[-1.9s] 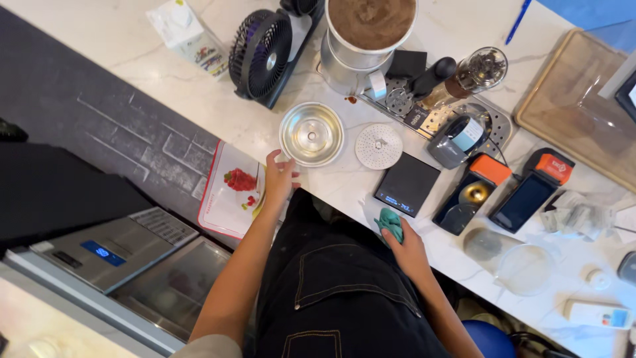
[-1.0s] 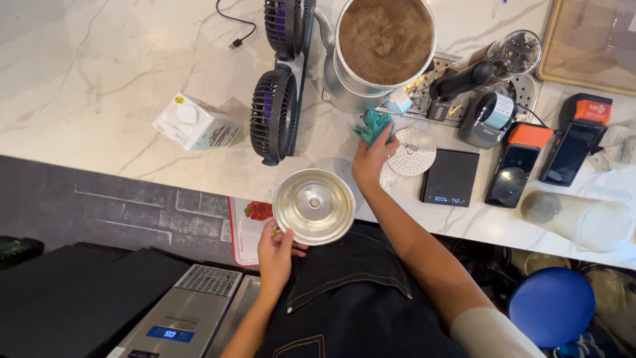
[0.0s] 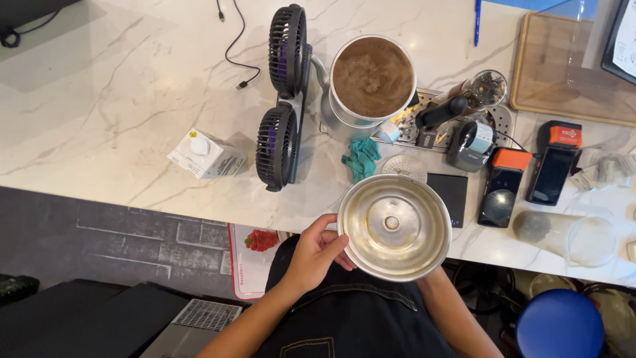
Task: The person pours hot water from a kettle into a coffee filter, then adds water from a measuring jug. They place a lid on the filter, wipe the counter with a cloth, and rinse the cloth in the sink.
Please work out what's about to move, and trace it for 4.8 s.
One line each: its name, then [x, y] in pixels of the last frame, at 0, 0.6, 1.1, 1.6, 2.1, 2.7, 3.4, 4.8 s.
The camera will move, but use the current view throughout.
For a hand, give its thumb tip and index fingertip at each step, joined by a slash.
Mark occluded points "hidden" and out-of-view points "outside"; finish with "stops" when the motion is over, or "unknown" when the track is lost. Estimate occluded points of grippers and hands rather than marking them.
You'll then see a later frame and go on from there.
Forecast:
round metal lid: [394, 228] [371, 234] [407, 234] [412, 235] [407, 238] [410, 216] [336, 207] [339, 200]
small black box: [412, 99] [412, 99] [412, 99] [402, 98] [459, 76] [467, 69] stops
left hand: [345, 237]/[349, 223] [333, 238]/[335, 223] [374, 254]/[364, 234] [380, 250]/[369, 230] [377, 250]/[364, 229] [374, 235]/[370, 219] [314, 222]/[310, 207] [316, 63]/[314, 69]
right hand: [397, 221]/[385, 219] [488, 85]/[484, 70] [418, 88]/[400, 70] [417, 104]/[401, 88] [473, 83]/[466, 63] [477, 201]/[452, 202] [393, 145]/[399, 130] [386, 143]/[397, 133]

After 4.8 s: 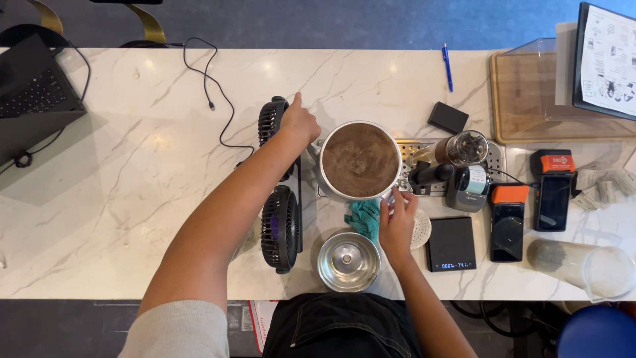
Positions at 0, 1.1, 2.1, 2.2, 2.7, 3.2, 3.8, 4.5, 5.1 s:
metal pot with coffee filter on top: [359, 161] [358, 162] [357, 153] [356, 152] [357, 142] [355, 134] [355, 128] [354, 118] [353, 115]
left hand: [304, 133]/[303, 137] [305, 139]/[309, 142] [301, 129]/[306, 131] [302, 126]/[307, 130] [304, 116]/[307, 122] [300, 107]/[303, 114] [302, 101]/[305, 107] [302, 92]/[304, 97] [302, 86]/[304, 92]
right hand: [384, 202]/[392, 189] [380, 196]/[383, 195] [379, 187]/[382, 186] [379, 186]/[382, 184] [379, 176]/[381, 175] [378, 167]/[381, 168] [377, 160]/[381, 162] [376, 147]/[378, 149] [376, 139]/[379, 143]

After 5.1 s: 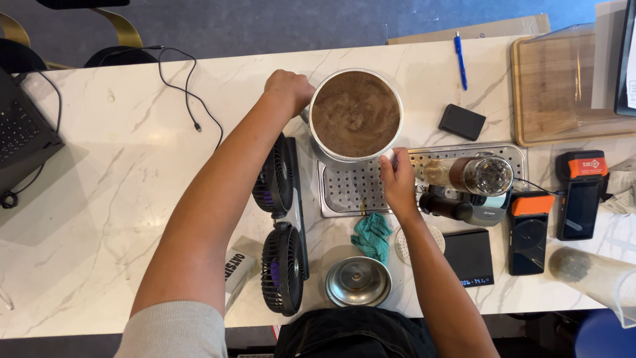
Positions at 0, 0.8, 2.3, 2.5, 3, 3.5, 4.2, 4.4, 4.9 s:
round metal lid: [358, 281] [358, 281] [358, 281] [358, 281] [358, 281] [352, 280] [346, 337] [345, 338] [334, 324]
teal cloth: [372, 237] [372, 237] [372, 237] [370, 233] [369, 223] [372, 227] [355, 266] [378, 215] [339, 220]
metal pot with coffee filter on top: [355, 116] [362, 105] [368, 90] stops
left hand: [296, 98]/[299, 103] [295, 90]/[300, 94] [305, 118]/[297, 106] [296, 161]/[294, 126] [338, 313]/[331, 303] [327, 293]/[328, 281] outside/[323, 349] outside/[322, 351] [308, 346]/[309, 333]
right hand: [382, 155]/[386, 158] [388, 141]/[393, 139] [396, 156]/[411, 140] [375, 225]/[379, 206] [374, 240]/[377, 218] [381, 240]/[380, 221] [368, 281]/[356, 269] [383, 233]/[385, 216] [353, 238]/[344, 220]

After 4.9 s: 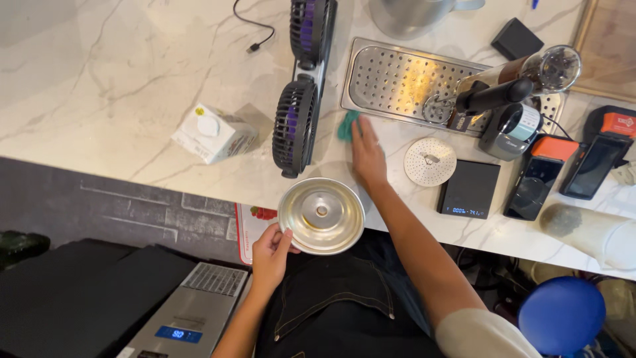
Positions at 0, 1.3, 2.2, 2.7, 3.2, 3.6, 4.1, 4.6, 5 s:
round metal lid: [321, 216] [354, 199] [364, 191] [360, 189] [362, 189] [360, 190] [376, 196] [390, 199] [422, 175]
teal cloth: [349, 125] hidden [445, 31] [455, 6] [451, 12] [445, 18] [388, 69] [360, 151] [360, 151]
left hand: [289, 230]/[292, 222] [317, 207]/[322, 202] [327, 191]/[331, 188] [323, 189]/[328, 185] [323, 190]/[328, 186] [320, 190]/[324, 184] [336, 196]/[341, 192] [347, 196]/[352, 191] [372, 176]/[374, 159]
right hand: [358, 145]/[357, 122] [359, 169]/[351, 148] [435, 45]/[441, 38] [440, 25]/[453, 11] [437, 34]/[453, 19] [432, 37]/[437, 30] [389, 106]/[388, 78] [379, 183]/[379, 154] [422, 162]/[418, 143]

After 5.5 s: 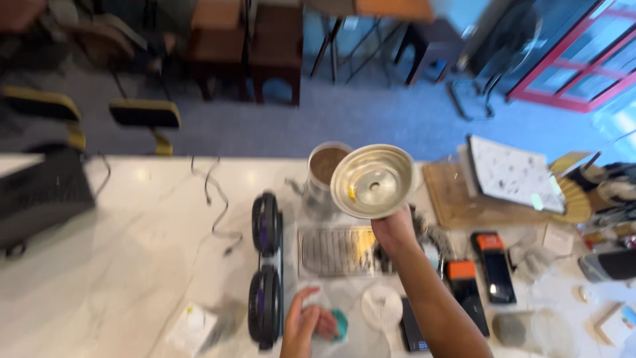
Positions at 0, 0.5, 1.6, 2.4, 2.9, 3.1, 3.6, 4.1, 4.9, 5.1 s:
round metal lid: [374, 181] [328, 160] [333, 166] [339, 172] stops
teal cloth: [338, 324] [338, 324] [338, 324] [310, 292] [308, 322] [300, 282] [303, 307] [364, 354] outside [366, 349]
left hand: [314, 305]/[316, 286] [330, 292]/[330, 279] [342, 310]/[343, 296] outside outside outside outside outside [378, 330]/[370, 317] [384, 312]/[381, 297]
right hand: [381, 194]/[377, 183] [336, 154]/[332, 150] [341, 164]/[336, 158] [325, 315]/[314, 303] [327, 333]/[315, 325] [315, 299]/[304, 293] [327, 321]/[309, 316] outside outside/[372, 355] outside

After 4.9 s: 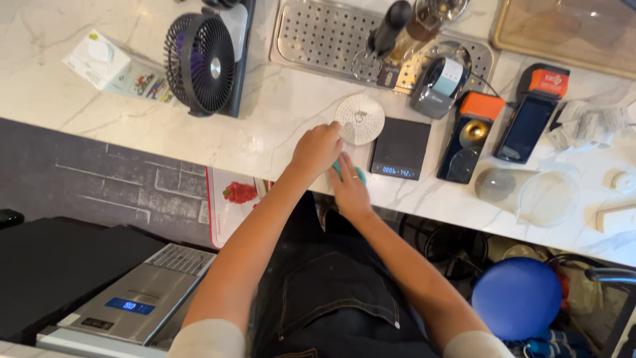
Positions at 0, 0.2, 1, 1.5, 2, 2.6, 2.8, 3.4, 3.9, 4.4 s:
teal cloth: [350, 172] [322, 157] [308, 137] [309, 139] [283, 108] [327, 209] [316, 234] [274, 257] [275, 241] [246, 221]
perforated metal filter disc: [360, 119] [362, 119] outside [315, 33] [324, 37] [324, 37] [324, 37] hidden hidden hidden
red-rimmed raspberry print tray: [237, 206] [237, 206] [237, 206] [237, 206] [237, 206] [237, 206] [237, 206] [237, 206] [228, 212] [141, 197]
left hand: [343, 143]/[339, 128] [359, 129]/[363, 113] outside [342, 40]/[344, 42] [285, 164]/[283, 148] [292, 281]/[284, 268] [282, 270]/[286, 275] [263, 249]/[262, 252] [248, 249]/[248, 252] [153, 203]/[154, 205]
right hand: [338, 186]/[331, 166] [318, 183]/[313, 169] [315, 164]/[306, 143] [316, 169]/[305, 149] [294, 135]/[288, 114] [340, 193]/[331, 182] [330, 214]/[321, 210] [286, 246]/[286, 247] [287, 232]/[288, 233] [258, 208]/[256, 208]

